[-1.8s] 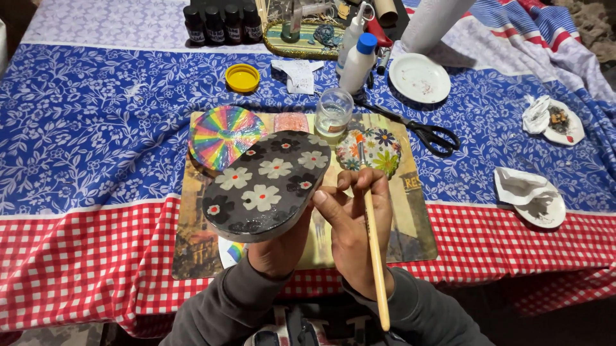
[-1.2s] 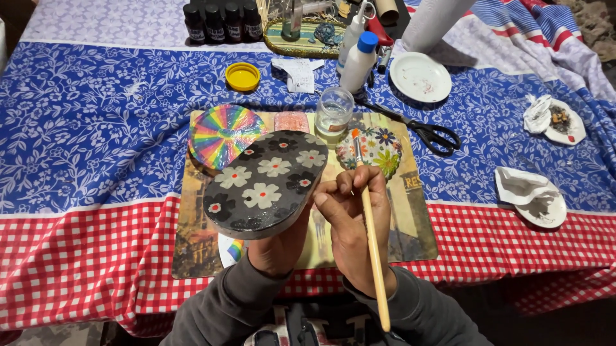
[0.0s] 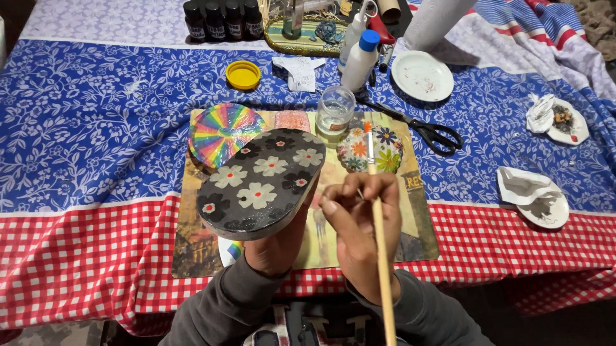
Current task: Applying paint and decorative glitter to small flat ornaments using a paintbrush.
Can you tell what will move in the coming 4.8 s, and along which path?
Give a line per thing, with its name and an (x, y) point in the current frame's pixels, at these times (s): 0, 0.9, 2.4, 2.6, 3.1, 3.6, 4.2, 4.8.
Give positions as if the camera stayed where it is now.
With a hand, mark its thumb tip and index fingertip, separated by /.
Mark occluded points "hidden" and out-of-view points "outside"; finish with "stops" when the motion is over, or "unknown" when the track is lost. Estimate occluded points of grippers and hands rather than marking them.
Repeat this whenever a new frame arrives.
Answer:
dark floral oval ornament: (261, 183) (267, 184) (265, 184) (263, 182) (267, 179) (273, 176) (278, 171) (282, 159)
long wooden paintbrush: (380, 237) (360, 229) (365, 227) (372, 238) (450, 252) (459, 204) (442, 221) (467, 211)
left hand: (267, 212)/(275, 169) (274, 217)/(284, 183) (275, 217)/(285, 179) (272, 209)/(275, 173) (277, 211)/(276, 168) (282, 208)/(285, 167) (291, 200)/(290, 162) (298, 188)/(299, 162)
right hand: (330, 207)/(365, 191) (314, 197)/(352, 188) (315, 195)/(350, 183) (322, 199)/(359, 189) (404, 215)/(399, 204) (401, 180)/(393, 188) (379, 205)/(370, 205) (379, 193)/(371, 194)

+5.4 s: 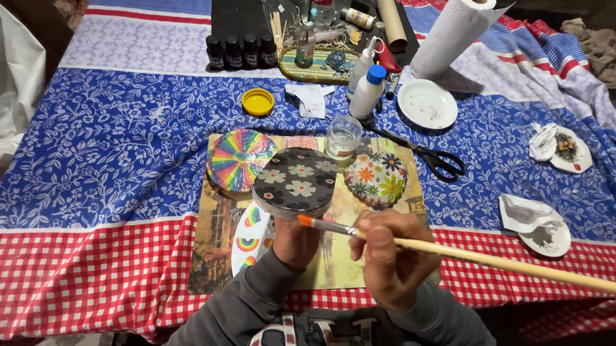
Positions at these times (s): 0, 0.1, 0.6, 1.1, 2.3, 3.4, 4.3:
long wooden paintbrush: (460, 254) (461, 251) (472, 238) (448, 292) (462, 292) (468, 286) (471, 229)
left hand: (311, 214)/(304, 183) (312, 215)/(305, 186) (313, 208)/(310, 195) (304, 209)/(302, 182) (307, 209)/(295, 182) (318, 207)/(303, 181) (299, 219)/(312, 193)
right hand: (379, 233)/(369, 227) (380, 230)/(371, 225) (393, 213)/(386, 218) (363, 252)/(356, 244) (374, 252)/(368, 240) (404, 244)/(398, 239) (413, 213)/(399, 216)

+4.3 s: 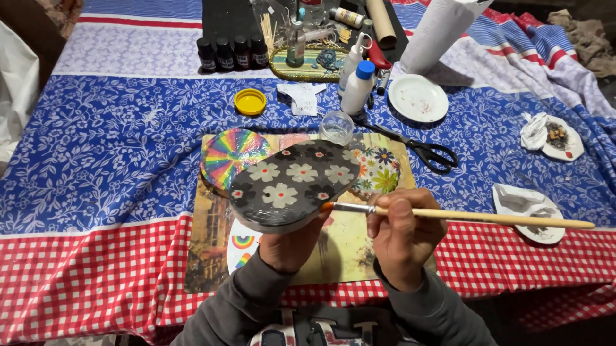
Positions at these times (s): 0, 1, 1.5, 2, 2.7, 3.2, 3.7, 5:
dark floral oval ornament: (292, 184) (286, 186) (283, 188) (278, 186) (281, 221) (287, 229) (294, 231) (299, 204)
long wooden paintbrush: (458, 215) (457, 282) (490, 232) (449, 288) (484, 196) (475, 172) (432, 164) (499, 207)
left hand: (293, 215)/(305, 189) (264, 210)/(293, 176) (245, 209)/(291, 172) (236, 208)/(276, 175) (229, 201)/(280, 182) (225, 224)/(266, 211) (235, 193)/(282, 182) (260, 199)/(298, 184)
right hand: (401, 202)/(389, 207) (403, 258)/(390, 246) (432, 199)/(427, 202) (408, 267)/(402, 248) (434, 182)/(418, 187) (444, 173)/(431, 183) (394, 167)/(381, 173) (475, 197)/(453, 204)

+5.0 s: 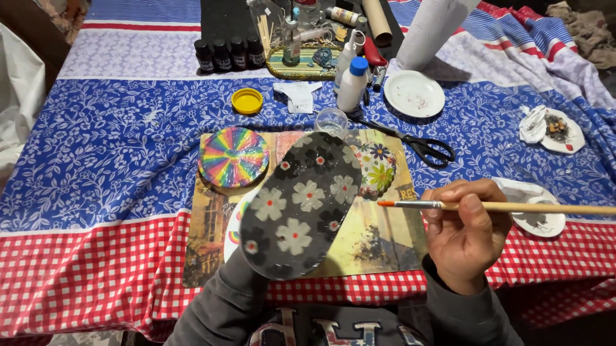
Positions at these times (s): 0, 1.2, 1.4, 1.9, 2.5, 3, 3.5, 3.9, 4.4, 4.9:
dark floral oval ornament: (300, 205) (313, 208) (310, 204) (306, 200) (305, 192) (298, 178) (277, 170) (273, 169) (264, 166) (270, 169)
long wooden paintbrush: (501, 207) (461, 197) (453, 202) (468, 170) (471, 188) (479, 252) (419, 286) (409, 293) (387, 288) (449, 276)
left hand: (262, 200)/(300, 184) (302, 216)/(322, 204) (298, 205)/(324, 202) (296, 205)/(320, 187) (294, 210)/(311, 189) (293, 204)/(291, 169) (310, 201)/(234, 165) (318, 203)/(235, 166) (306, 199)/(223, 166) (313, 206)/(231, 171)
right hand: (476, 197)/(454, 204) (356, 196)/(356, 203) (354, 200)/(368, 194) (393, 160)/(389, 168) (403, 173)/(397, 182) (446, 236)/(430, 234) (369, 259)/(373, 243) (366, 264)/(373, 252) (339, 255)/(343, 243) (376, 245)/(371, 228)

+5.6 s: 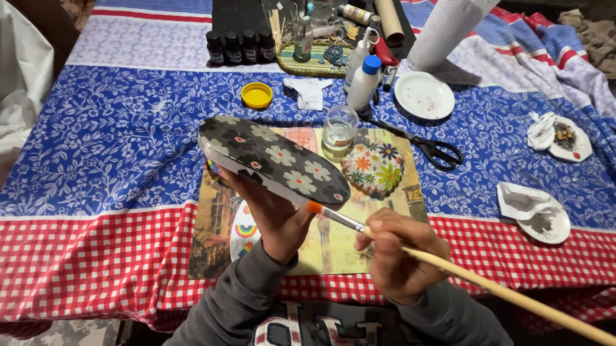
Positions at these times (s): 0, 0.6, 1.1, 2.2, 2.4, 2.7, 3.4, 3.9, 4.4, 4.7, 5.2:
dark floral oval ornament: (273, 161) (265, 151) (175, 100) (192, 84) (193, 87) (196, 94) stops
long wooden paintbrush: (460, 273) (498, 233) (496, 215) (468, 183) (470, 185) (474, 186) (484, 189) (404, 67) (371, 83) (412, 84) (420, 91)
pink-orange rectangular ornament: (300, 138) (300, 138) (300, 138) (300, 138) (300, 138) (300, 138) (300, 138) (300, 138) (310, 114) (314, 107) (349, 170)
left hand: (315, 203)/(229, 163) (241, 176)/(258, 139) (133, 104)/(164, 81) (171, 90)/(187, 73) (173, 95)/(185, 77) (176, 117)/(190, 105) (131, 124)/(144, 125) (319, 167)/(298, 150) (319, 161)/(287, 133) (311, 176)/(275, 143) (313, 226)/(352, 220)
right hand: (387, 240)/(381, 224) (470, 212)/(456, 217) (475, 197)/(462, 206) (454, 171)/(443, 183) (454, 172)/(445, 184) (458, 173)/(448, 185) (471, 177)/(461, 187) (360, 83)/(364, 87) (345, 103)/(353, 106) (363, 91)/(370, 97) (390, 91)/(382, 102)

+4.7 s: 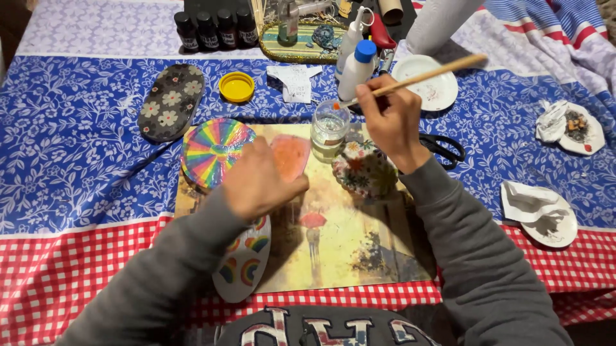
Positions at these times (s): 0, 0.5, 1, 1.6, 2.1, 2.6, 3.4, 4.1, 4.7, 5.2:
long wooden paintbrush: (409, 81) (417, 86) (410, 89) (411, 91) (426, 102) (436, 147) (424, 188) (453, 124) (460, 117) (443, 182)
pink-orange rectangular ornament: (289, 157) (334, 250) (322, 201) (303, 180) (309, 193) (307, 191) (311, 202) (320, 210) stops
left hand: (300, 183)/(260, 147) (302, 248)/(345, 233) (291, 185)/(328, 184) (248, 148)/(309, 151) (247, 159)/(321, 162) (243, 157)/(321, 159) (255, 168)/(326, 170) (263, 175)/(333, 179) (263, 175)/(332, 179) (257, 172)/(331, 178)
right hand: (355, 90)/(362, 95) (384, 86)/(375, 98) (384, 92)/(379, 100) (393, 88)/(386, 91) (361, 151)/(362, 157) (340, 204)/(344, 206) (331, 199)/(337, 195) (353, 151)/(356, 151) (356, 141)/(362, 143) (345, 174)/(349, 174)

